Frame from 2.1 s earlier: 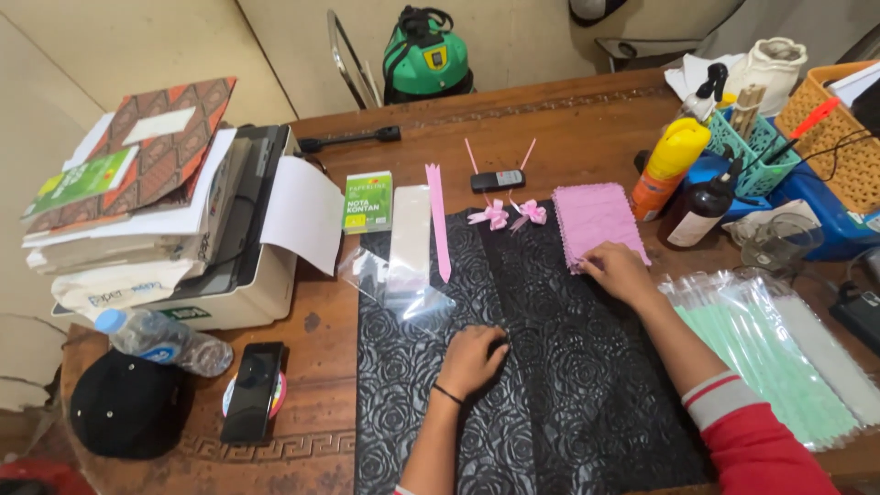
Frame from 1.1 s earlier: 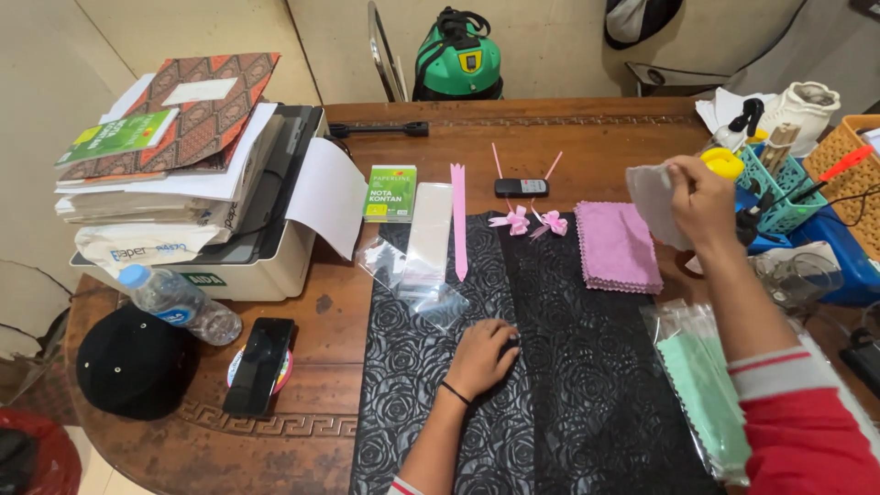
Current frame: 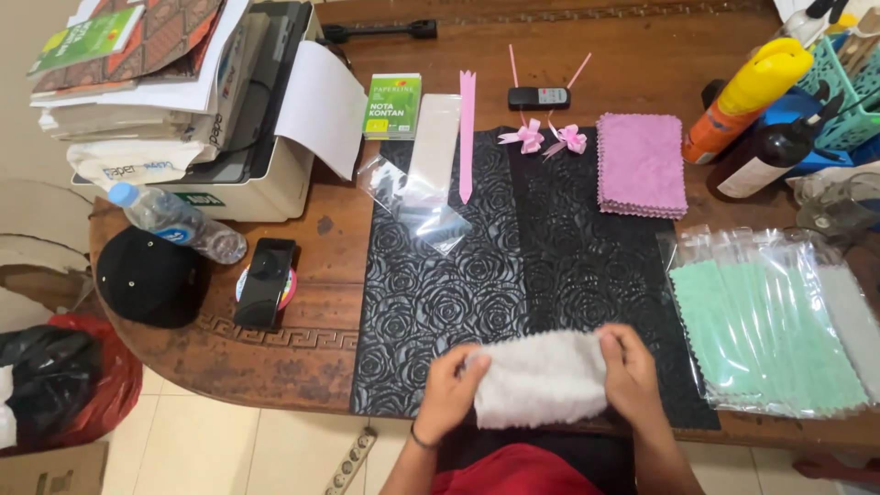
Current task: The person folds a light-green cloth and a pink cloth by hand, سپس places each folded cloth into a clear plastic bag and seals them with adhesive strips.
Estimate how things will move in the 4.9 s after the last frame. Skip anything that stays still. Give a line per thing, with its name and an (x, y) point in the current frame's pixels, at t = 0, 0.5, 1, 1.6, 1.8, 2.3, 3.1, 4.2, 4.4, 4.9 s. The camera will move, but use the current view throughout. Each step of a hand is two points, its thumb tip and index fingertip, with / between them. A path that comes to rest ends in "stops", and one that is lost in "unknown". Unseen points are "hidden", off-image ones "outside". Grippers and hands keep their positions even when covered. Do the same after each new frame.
pink cloth with pale underside: (540, 378) (519, 319) (521, 321) (519, 312) (520, 306) (522, 303) (522, 297) stops
clear plastic bag: (413, 205) (413, 205) (413, 205) (413, 205) (413, 205) (413, 205) (413, 205) (417, 199) (420, 207) (473, 341)
left hand: (485, 360)/(484, 353) (488, 384)/(488, 352) (481, 361)/(476, 357) (483, 348)/(485, 345) (476, 327)/(476, 321) (475, 298)/(467, 294) (469, 297)/(455, 275) (472, 246)/(454, 220) (469, 250)/(457, 235) (408, 331)/(420, 327)
right hand: (607, 335)/(596, 335) (576, 369)/(567, 350) (563, 369)/(560, 347) (571, 329)/(567, 328) (570, 310)/(566, 306) (561, 281)/(560, 276) (561, 289)/(565, 267) (596, 367)/(588, 351) (605, 377)/(597, 365) (568, 338)/(542, 314)

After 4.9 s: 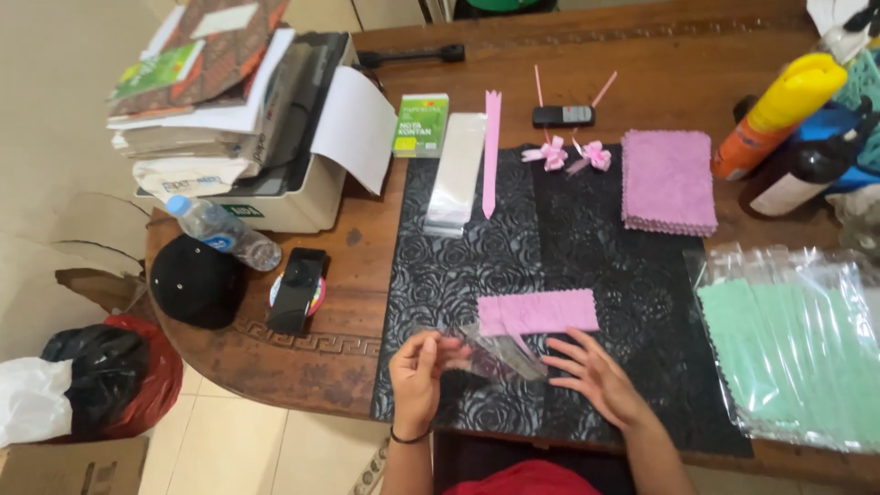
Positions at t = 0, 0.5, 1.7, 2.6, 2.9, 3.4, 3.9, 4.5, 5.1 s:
clear plastic bag: (492, 353) (494, 364) (490, 373) (491, 380) stops
left hand: (430, 341)/(441, 338) (415, 356)/(421, 349) (557, 413)/(548, 343) (558, 424)/(540, 347) (558, 407)/(548, 349) (551, 384)/(538, 345) (550, 386)/(543, 346) (538, 392)/(539, 349) (532, 398)/(534, 350)
right hand: (590, 356)/(565, 332) (558, 365)/(556, 337) (552, 379)/(561, 336) (550, 384)/(559, 337) (547, 391)/(556, 341) (551, 400)/(553, 369) (550, 385)/(546, 386) (562, 380)/(570, 338) (561, 379)/(567, 343)

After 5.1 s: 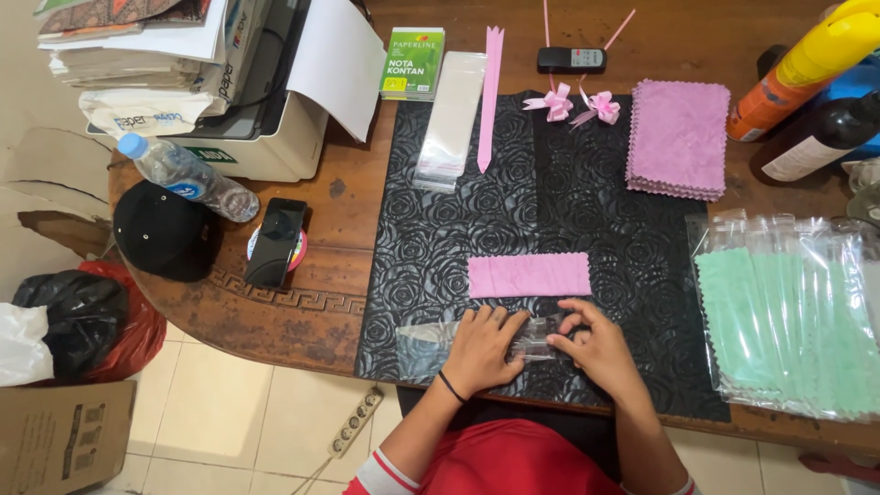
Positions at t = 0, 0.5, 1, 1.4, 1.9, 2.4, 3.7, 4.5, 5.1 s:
pink cloth with pale underside: (529, 275) (529, 275) (529, 275) (529, 275) (529, 275) (529, 276) (534, 280) (595, 314) (598, 325)
clear plastic bag: (476, 345) (474, 347) (476, 337) (484, 344) (473, 353) (451, 339) (419, 331) (462, 321) (467, 326)
left hand: (521, 359)/(526, 312) (518, 356)/(521, 316) (523, 350)/(522, 309) (523, 349)/(525, 312) (534, 362)/(531, 304) (491, 344)/(487, 307) (459, 328)/(447, 294) (501, 334)/(503, 294) (509, 343)/(516, 303)
right hand: (551, 341)/(559, 305) (552, 338)/(555, 310) (557, 340)/(557, 332) (559, 334)/(553, 340) (536, 340)/(531, 345) (542, 314)/(542, 305) (504, 312)/(492, 284) (565, 322)/(555, 314) (558, 322)/(551, 316)

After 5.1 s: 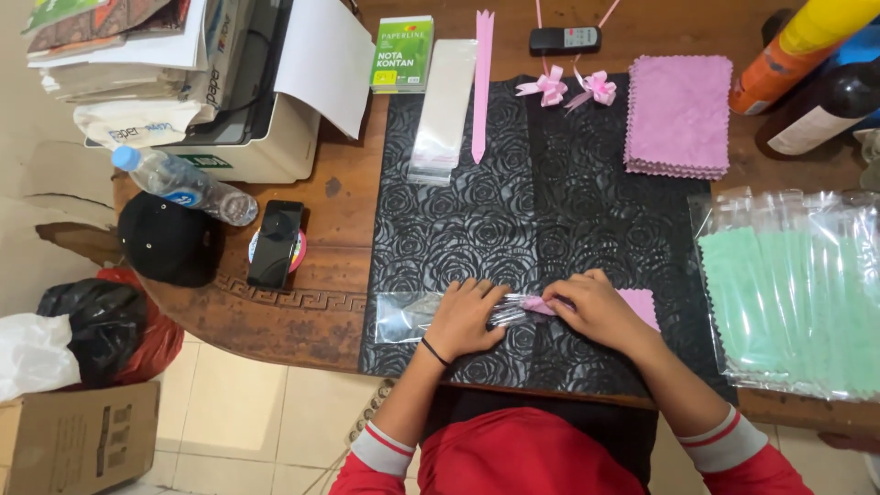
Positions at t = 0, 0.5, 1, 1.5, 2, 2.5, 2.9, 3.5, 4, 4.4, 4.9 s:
pink cloth with pale underside: (591, 308) (586, 309) (586, 310) (582, 313) (576, 312) (556, 314) (532, 309) (519, 311) (515, 309) (502, 307) (468, 307)
left hand: (502, 330)/(508, 289) (514, 331)/(508, 290) (508, 307)/(503, 302) (505, 310)/(506, 303) (506, 310)/(508, 303) (509, 313)/(512, 303) (510, 310)/(514, 297) (511, 336)/(507, 286) (509, 332)/(508, 287) stops
right hand: (550, 307)/(543, 301) (545, 306)/(536, 295) (544, 311)/(538, 298) (541, 308)/(535, 300) (536, 311)/(530, 298) (569, 339)/(565, 320) (544, 322)/(542, 316) (535, 324)/(535, 317) (540, 324)/(538, 317) (543, 315)/(537, 306) (526, 318)/(527, 299)

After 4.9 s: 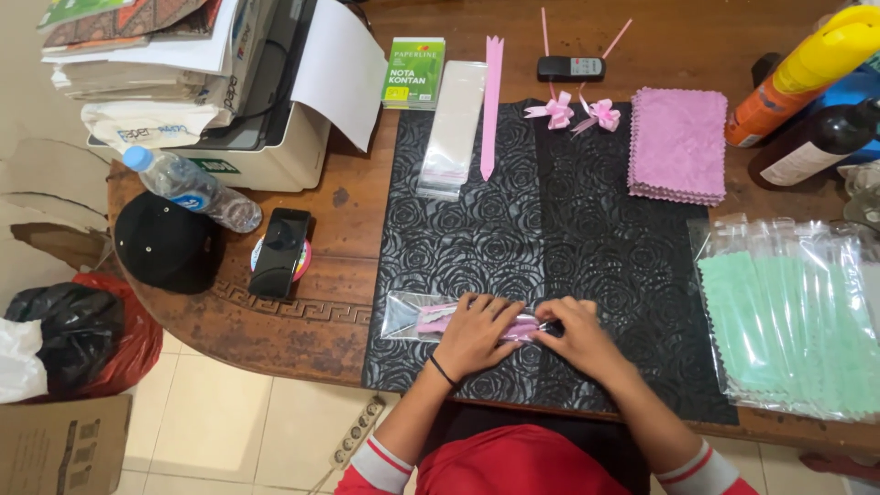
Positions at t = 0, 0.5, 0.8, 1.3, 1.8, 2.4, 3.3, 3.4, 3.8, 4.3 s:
pink cloth with pale underside: (477, 323) (458, 324) (457, 321) (509, 333) (568, 362) (512, 305) (517, 337) (517, 341) (519, 347) (538, 398)
clear plastic bag: (465, 320) (463, 322) (462, 321) (516, 329) (580, 344) (502, 286) (502, 325) (503, 329) (505, 335) (524, 387)
left hand: (518, 346)/(523, 304) (520, 356)/(517, 308) (513, 371)/(508, 299) (512, 350)/(507, 314) (550, 386)/(556, 344) (531, 330)/(518, 325) (517, 322)/(513, 314) (519, 326)/(503, 308) (513, 320)/(516, 319) (487, 380)/(491, 363)
right hand: (535, 335)/(537, 316) (529, 350)/(517, 316) (509, 355)/(506, 307) (564, 339)/(530, 320) (606, 356)/(564, 344) (590, 335)/(595, 293) (531, 369)/(532, 355) (529, 374)/(531, 358) (531, 375)/(529, 363) (585, 382)/(526, 358)

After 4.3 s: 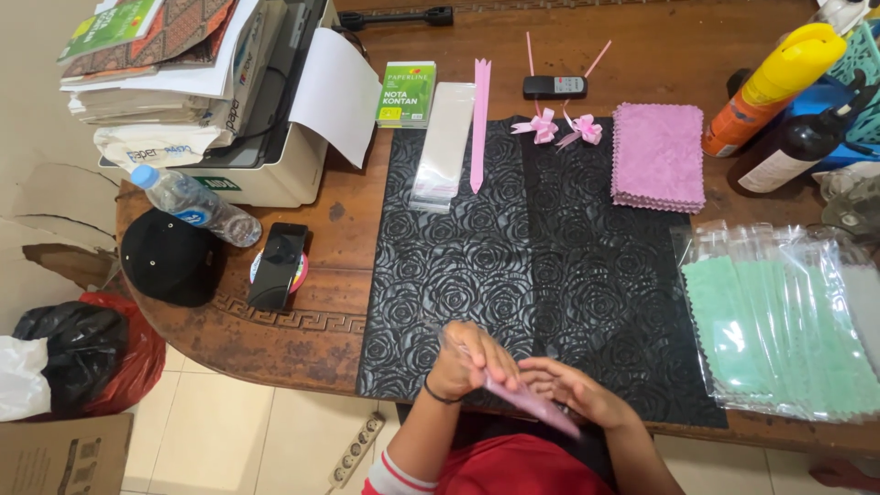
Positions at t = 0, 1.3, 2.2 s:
pink cloth with pale underside: (527, 399) (540, 317) (665, 319)
clear plastic bag: (513, 389) (530, 304) (660, 301)
left hand: (477, 382)/(481, 366) (556, 356)/(534, 312) (471, 370)/(452, 337)
right hand: (577, 387)/(521, 366) (574, 350)/(583, 328) (679, 348)/(691, 329)

